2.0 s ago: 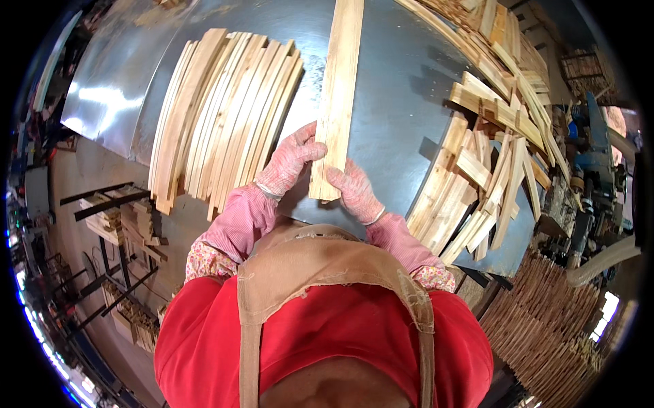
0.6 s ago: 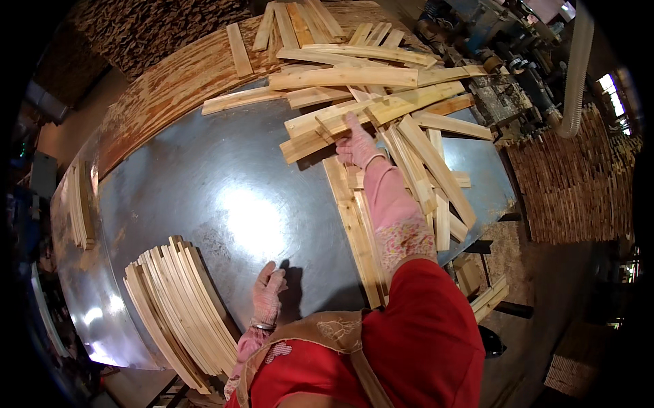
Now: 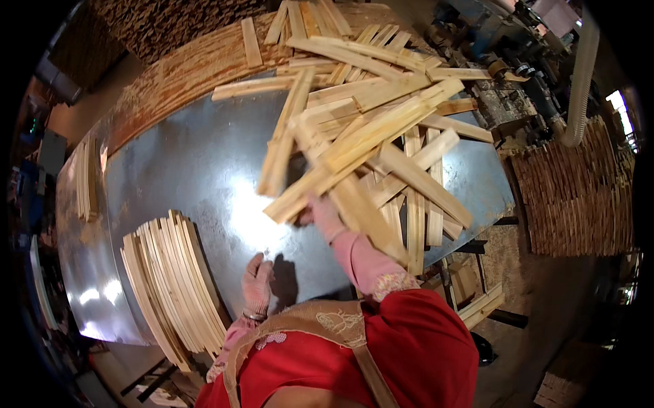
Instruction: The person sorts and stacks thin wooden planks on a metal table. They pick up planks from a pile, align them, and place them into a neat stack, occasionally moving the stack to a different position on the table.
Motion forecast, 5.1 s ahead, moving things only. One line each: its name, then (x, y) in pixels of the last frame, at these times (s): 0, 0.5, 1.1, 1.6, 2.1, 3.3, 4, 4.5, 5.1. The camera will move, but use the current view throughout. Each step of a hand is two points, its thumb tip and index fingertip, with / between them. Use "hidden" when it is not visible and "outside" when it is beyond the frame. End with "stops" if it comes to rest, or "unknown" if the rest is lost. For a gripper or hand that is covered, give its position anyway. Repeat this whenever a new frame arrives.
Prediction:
long yellowish plank: (363, 143) (287, 227) (287, 227) (229, 237) (192, 290) hidden hidden hidden hidden
pair of pale planks: (286, 133) (270, 149) (279, 120) (227, 206) (210, 275) hidden hidden hidden hidden
wide knotty plank: (353, 199) (320, 267) (320, 267) (320, 267) (305, 264) (214, 275) (169, 286) (149, 297) (139, 284)
long tan plank: hidden (297, 229) (297, 229) (297, 229) (297, 229) (297, 229) (289, 246) (264, 209) (244, 260)
left hand: (266, 265)/(261, 257) (257, 208)/(244, 193) (256, 186)/(242, 164) (232, 268)/(219, 249) (248, 319)/(227, 305) (228, 303)/(227, 290) (118, 272)/(124, 263) (142, 296)/(137, 293) (155, 299)/(137, 297)
right hand: (305, 193)/(303, 197) (319, 283)/(315, 277) (322, 229)/(322, 223) (262, 217)/(264, 216) (294, 284)/(286, 256) (224, 237)/(217, 242) (274, 300)/(257, 284) (233, 225)/(244, 213) (224, 265)/(232, 249)

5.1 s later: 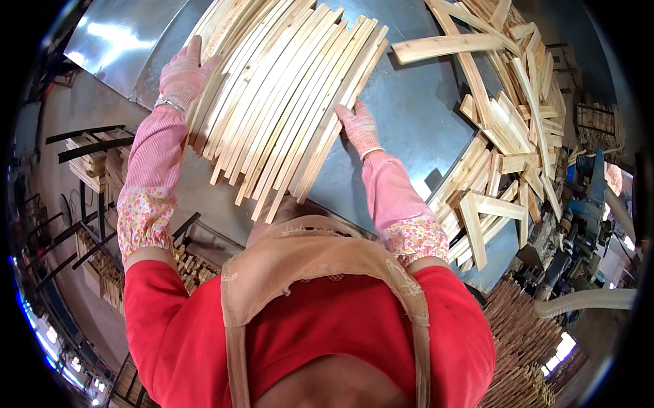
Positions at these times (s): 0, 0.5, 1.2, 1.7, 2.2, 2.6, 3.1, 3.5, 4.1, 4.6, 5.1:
long tan plank: (340, 117) (370, 85) (323, 96) (324, 101) hidden hidden hidden hidden hidden hidden hidden
flat wooden plank: (447, 46) (447, 46) (447, 46) (435, 45) (517, 241) (441, 309) (440, 272) (447, 278) (447, 278) hidden hidden
pale wooden plank: (473, 231) (473, 231) (473, 231) (473, 231) (473, 231) (473, 231) (472, 236) (505, 210) (454, 159) (373, 132) (360, 120)
pale wooden plank: (499, 207) (499, 207) (499, 207) (499, 207) (499, 207) (499, 207) (499, 207) (507, 208) (452, 156) (369, 131) (354, 118)
yellowish knotty plank: hidden hidden hidden hidden hidden (476, 239) (476, 239) (476, 239) (486, 214) (442, 167) (370, 123)
short tan planks: hidden (457, 68) (457, 68) (457, 68) (457, 68) (457, 68) (457, 68) (457, 68) (457, 68) (457, 68) (441, 57)
left hand: (217, 58)/(194, 39) (255, 57)/(255, 19) (203, 87)/(184, 51) (198, 90)/(175, 56) (193, 79)/(182, 44) (225, 61)/(217, 22) (448, 221)/(470, 213) (469, 205)/(488, 191) (424, 170)/(417, 165) (339, 159)/(354, 158) (335, 136)/(365, 152)
right hand: (334, 104)/(343, 98) (368, 92)/(366, 80) (331, 106)/(337, 105) (405, 69)/(404, 70) (475, 245)/(476, 244) (420, 298)/(417, 297) (410, 258)/(410, 255) (402, 275)/(399, 270) (460, 224)/(478, 220) (429, 194)/(439, 173) (424, 106)/(444, 91)

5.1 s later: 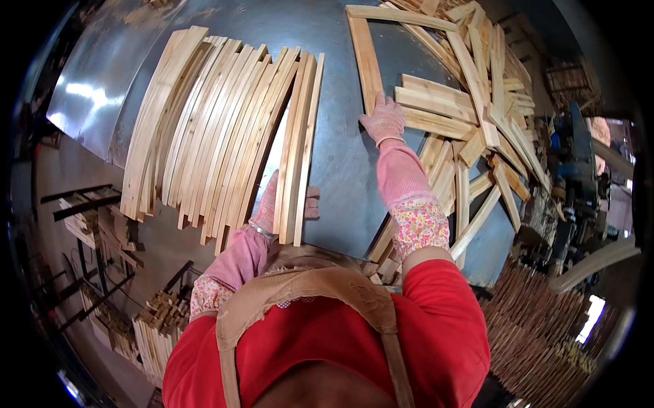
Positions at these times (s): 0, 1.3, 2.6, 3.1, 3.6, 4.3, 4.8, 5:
yellowish knotty plank: (310, 148) (287, 110) hidden hidden hidden hidden hidden hidden
short tan planks: (366, 63) outside outside stops
long tan plank: (401, 16) (401, 16) (337, 48) (306, 84) (189, 174) (144, 324) hidden hidden
pale wooden plank: hidden (466, 57) (466, 48) (463, 70) (282, 148) (319, 153) (279, 157) (279, 157)
left hand: (277, 169)/(310, 177) (267, 3)/outside (276, 62)/(267, 53) (298, 86)/(296, 86) (183, 201)/(175, 190) (166, 321)/(167, 321) (121, 286)/(119, 290) (115, 240)/(112, 240)
right hand: (363, 116)/(380, 96) (327, 107)/(333, 95) (461, 71)/(475, 70) (455, 74)/(459, 76) (276, 144)/(284, 137) (304, 146)/(305, 143) (383, 203)/(412, 188) (407, 226)/(433, 218)

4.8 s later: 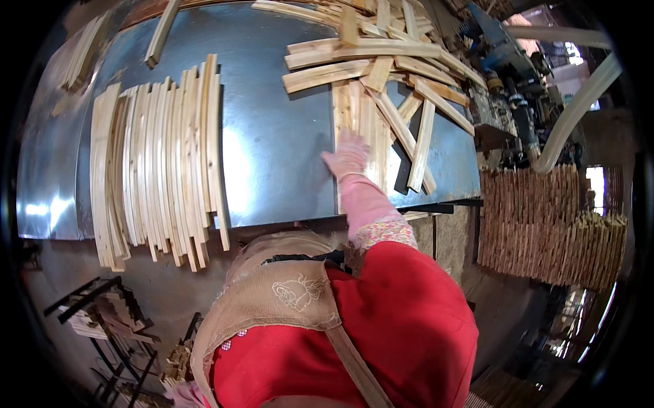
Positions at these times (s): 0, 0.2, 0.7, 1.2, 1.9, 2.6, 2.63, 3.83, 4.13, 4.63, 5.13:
pinkish wooden plank: (358, 138) (368, 145) (352, 154) (274, 134) (242, 127) (217, 122) (218, 122) hidden hidden hidden hidden
pair of pale planks: (421, 146) (421, 146) (421, 146) (420, 142) (337, 120) (229, 114) (229, 114) hidden hidden hidden hidden
golden brown plank: (348, 26) (348, 26) (348, 26) (348, 26) (348, 26) (330, 20) (330, 21) (250, 77) (114, 192) outside outside
long pale plank: (363, 50) (363, 50) (363, 50) (363, 50) (363, 50) (363, 50) (363, 50) (342, 60) (231, 136) (233, 146) (242, 146)
left hand: (144, 359)/(145, 364) (113, 306)/(112, 310) (373, 165)/(360, 163) (267, 109)/(275, 115) (240, 142)/(239, 143) (240, 160)/(226, 137) (240, 159)/(227, 135) (209, 151)/(232, 153) (170, 259)/(153, 248) outside/(219, 403) (205, 392)/(214, 396)
right hand: (322, 155)/(342, 130) (359, 166)/(379, 148) (393, 197)/(383, 189) (407, 171)/(425, 155) (344, 158)/(340, 147) (307, 53)/(323, 37) (309, 52)/(325, 37) (326, 65)/(335, 71) (235, 182)/(250, 152) (233, 155)/(236, 144) (247, 157)/(247, 150)

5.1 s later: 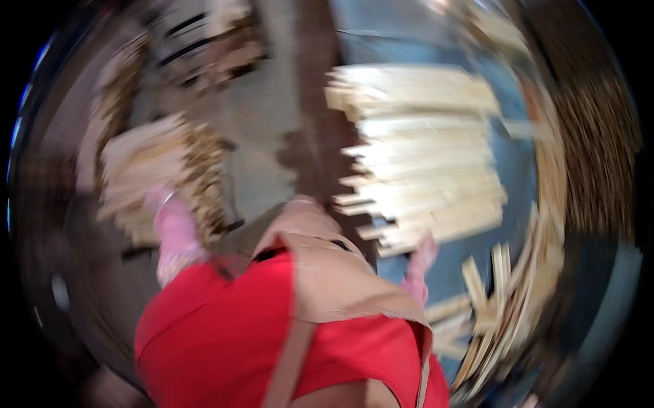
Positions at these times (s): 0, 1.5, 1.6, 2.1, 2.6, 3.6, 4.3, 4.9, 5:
stack of aligned wooden planks: (424, 163) (430, 181) (429, 175) (425, 175) (455, 178) (434, 187) (425, 182) (409, 135) (406, 124)
long pale plank: (439, 235) (459, 215) (458, 210) (456, 209) (482, 217) (453, 228) (449, 224) (441, 181) (439, 168)
left hand: (156, 169)/(151, 178) (357, 167)/(344, 155) (354, 172)/(343, 164) (413, 152)/(399, 127) (441, 145)/(434, 129) (390, 142)/(402, 131) (400, 123)/(404, 110) (380, 69)/(366, 46) (380, 57)/(376, 33)
right hand: (425, 233)/(427, 228) (451, 221)/(449, 222) (452, 216)/(451, 217) (469, 183)/(473, 195) (492, 201)/(500, 200) (430, 240)/(446, 234) (437, 225)/(441, 224) (419, 182)/(431, 186) (418, 166)/(431, 172)

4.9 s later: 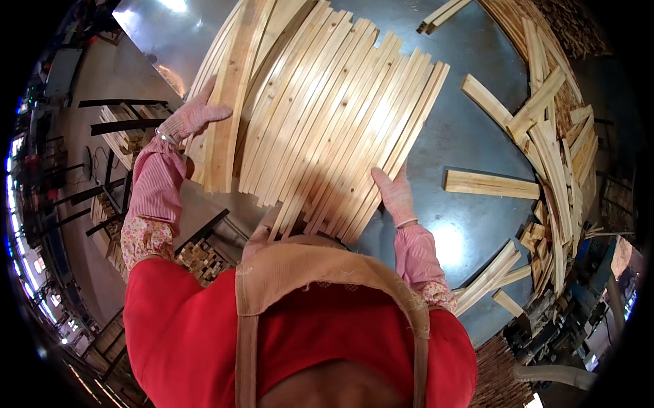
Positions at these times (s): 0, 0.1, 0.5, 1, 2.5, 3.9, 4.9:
stack of aligned wooden planks: (332, 122) (320, 113) (234, 61) (228, 56) (239, 34) stops
short tan planks: (445, 13) (445, 13) (445, 13) (445, 13) outside outside outside
long pale plank: (401, 148) (388, 136) (296, 84) (280, 90) hidden hidden hidden
narrow pale plank: hidden hidden hidden hidden (542, 108) (289, 51) (292, 73)
left hand: (232, 111)/(212, 83) (223, 95)/(206, 63) (198, 42)/(196, 9) (191, 31)/(192, 2) outside (252, 95)/(248, 65) (256, 118)/(254, 85)
right hand: (374, 169)/(396, 153) (362, 153)/(385, 139) (263, 97)/(310, 90) (276, 78)/(296, 75) (518, 134)/(536, 130) (497, 149)/(491, 157) (508, 161)/(501, 161)

